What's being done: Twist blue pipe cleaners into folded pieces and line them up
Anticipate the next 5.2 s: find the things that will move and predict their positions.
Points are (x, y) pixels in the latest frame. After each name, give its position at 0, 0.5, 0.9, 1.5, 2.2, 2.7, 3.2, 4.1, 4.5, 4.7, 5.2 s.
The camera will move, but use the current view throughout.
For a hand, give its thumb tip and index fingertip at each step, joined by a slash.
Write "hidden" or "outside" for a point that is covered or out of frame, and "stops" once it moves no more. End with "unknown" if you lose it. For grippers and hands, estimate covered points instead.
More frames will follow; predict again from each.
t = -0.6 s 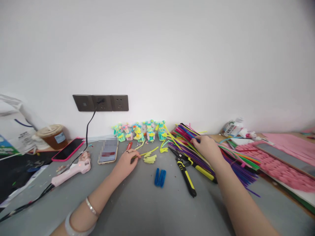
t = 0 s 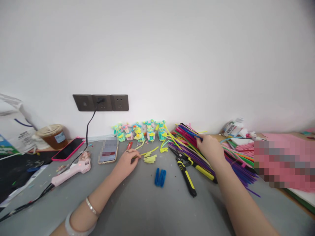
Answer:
blue pipe cleaner: (194, 134) (194, 136) (194, 135) (233, 124) (189, 160) (179, 154) (151, 132) (166, 144) (195, 135) (210, 139) (179, 142)
blue pipe cleaner: (192, 132) (192, 134) (192, 133) (234, 121) (190, 160) (179, 154) (151, 132) (164, 142) (159, 134) (149, 133) (151, 144)
left hand: (137, 157)/(141, 159) (137, 158)/(142, 159) (137, 157)/(142, 159) (137, 157)/(141, 159) (168, 161)/(164, 157) (166, 156)/(159, 162) (134, 149)/(131, 162) (140, 161)/(136, 171) (135, 156)/(133, 167) (136, 157)/(131, 169) (137, 155)/(140, 156)
right hand: (197, 138)/(196, 139) (197, 140)/(197, 139) (194, 139)/(195, 142) (222, 125)/(207, 138) (167, 164)/(169, 166) (178, 161)/(184, 162) (172, 147)/(175, 152) (161, 143)/(163, 151) (186, 131)/(188, 144) (205, 128)/(202, 141) (160, 147)/(163, 154)

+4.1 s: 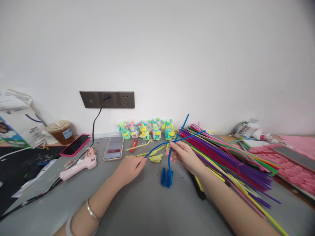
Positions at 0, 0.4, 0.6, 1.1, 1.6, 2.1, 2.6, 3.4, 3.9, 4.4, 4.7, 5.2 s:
blue pipe cleaner: (174, 144) (206, 135) (222, 140) (189, 142) (190, 150) (198, 150) (204, 158) (207, 161) (207, 161) (191, 155) (189, 156) (182, 161)
blue pipe cleaner: (172, 141) (167, 133) (156, 131) (159, 143) stops
short folded blue pipe cleaner piece: (163, 176) (163, 176) (163, 176) (163, 176) (163, 176) (155, 171) (153, 162) (153, 161) (152, 161) (154, 162) (156, 167) (158, 173)
left hand: (146, 159)/(142, 170) (140, 154)/(138, 165) (141, 156)/(137, 167) (144, 154)/(146, 155) (163, 181)/(165, 179) (151, 172)/(155, 170) (153, 164)/(152, 162) (153, 163)/(153, 159) (154, 162)/(153, 161) (155, 161)/(153, 162) (157, 165)/(155, 166) (161, 172)/(159, 172)
right hand: (169, 142)/(170, 150) (197, 130)/(198, 145) (217, 128)/(213, 142) (168, 146)/(170, 153) (160, 161)/(163, 162) (164, 149)/(169, 152) (160, 155)/(166, 157) (159, 158)/(166, 159) (159, 159)/(162, 160) (162, 162)/(163, 164) (165, 168)/(165, 168) (169, 177)/(168, 178)

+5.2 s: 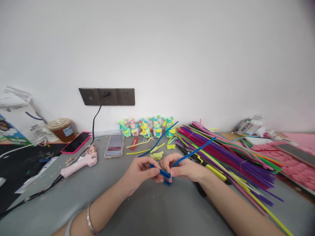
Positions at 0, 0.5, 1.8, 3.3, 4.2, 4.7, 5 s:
blue pipe cleaner: (184, 159) (185, 156) (168, 143) (169, 138) (190, 167) (182, 160) (181, 158)
short folded blue pipe cleaner piece: (159, 170) (157, 164) (148, 159) stops
left hand: (162, 169)/(159, 169) (159, 165)/(158, 163) (164, 175)/(158, 182) (156, 170)/(159, 179) (154, 157)/(154, 157) (153, 155)/(151, 154) (153, 157)/(152, 153)
right hand: (170, 175)/(169, 175) (167, 167)/(166, 168) (160, 162)/(160, 160) (158, 156)/(163, 154) (157, 160)/(162, 163) (157, 160)/(159, 160) (157, 161)/(159, 162)

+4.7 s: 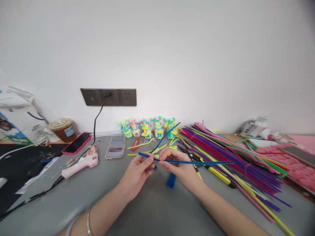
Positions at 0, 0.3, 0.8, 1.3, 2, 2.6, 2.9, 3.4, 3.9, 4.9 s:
blue pipe cleaner: (185, 162) (183, 160) (172, 161) (170, 160) (174, 154) (180, 164) (178, 158) (181, 162) (177, 153) (182, 162)
left hand: (155, 157)/(153, 156) (154, 159)/(154, 154) (162, 176)/(158, 166) (166, 184)/(156, 177) (158, 165)/(157, 163) (157, 159)/(153, 160) (158, 160)/(156, 160) (157, 160)/(154, 161) (164, 169)/(157, 171) (152, 154)/(149, 157)
right hand: (159, 162)/(161, 162) (159, 163)/(161, 164) (165, 174)/(165, 173) (165, 177)/(165, 172) (159, 160)/(162, 161) (156, 165)/(158, 166) (157, 163)/(159, 165) (156, 164)/(162, 166) (158, 160)/(158, 163) (161, 162)/(160, 164)

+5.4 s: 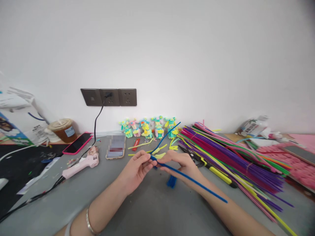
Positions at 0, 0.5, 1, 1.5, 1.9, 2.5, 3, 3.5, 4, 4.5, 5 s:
blue pipe cleaner: (182, 174) (176, 150) (171, 150) (165, 164) (164, 163) (163, 165) (170, 161) (167, 172) (163, 176) (167, 167) (162, 177)
left hand: (152, 154)/(146, 158) (163, 173)/(162, 176) (166, 177)/(165, 185) (166, 180)/(168, 185) (167, 180)/(163, 184) (165, 176)/(162, 181) (161, 166)/(155, 170) (155, 157)/(151, 161) (152, 155)/(149, 154) (153, 155)/(148, 157) (166, 186)/(164, 187)
right hand: (161, 170)/(158, 164) (164, 159)/(166, 163) (162, 161)/(164, 165) (160, 174)/(162, 178) (161, 168)/(161, 168) (160, 167)/(159, 168) (160, 162)/(160, 164) (159, 167)/(154, 166) (157, 172)/(154, 169) (160, 166)/(158, 166) (161, 182)/(161, 180)

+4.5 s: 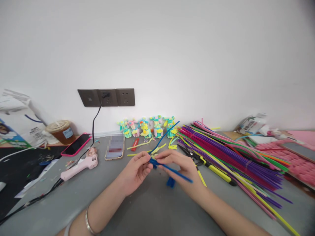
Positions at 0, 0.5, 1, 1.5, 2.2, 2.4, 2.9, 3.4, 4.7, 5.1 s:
blue pipe cleaner: (166, 167) (161, 177) (158, 169) (158, 168) (158, 169) (158, 169) (156, 168) (153, 167) (158, 179) (157, 167)
left hand: (152, 155)/(147, 157) (165, 187)/(163, 187) (163, 175)/(164, 181) (161, 171)/(164, 177) (158, 162)/(156, 167) (156, 159)/(154, 164) (152, 156)/(151, 159) (150, 153)/(150, 150) (161, 177)/(165, 184) (161, 168)/(162, 172)
right hand: (159, 166)/(157, 166) (160, 182)/(161, 180) (159, 166)/(160, 168) (158, 165)/(159, 164) (161, 164)/(160, 167) (160, 166)/(157, 167) (159, 167)/(153, 168) (155, 174)/(151, 167) (162, 170)/(159, 173) (160, 164)/(160, 161)

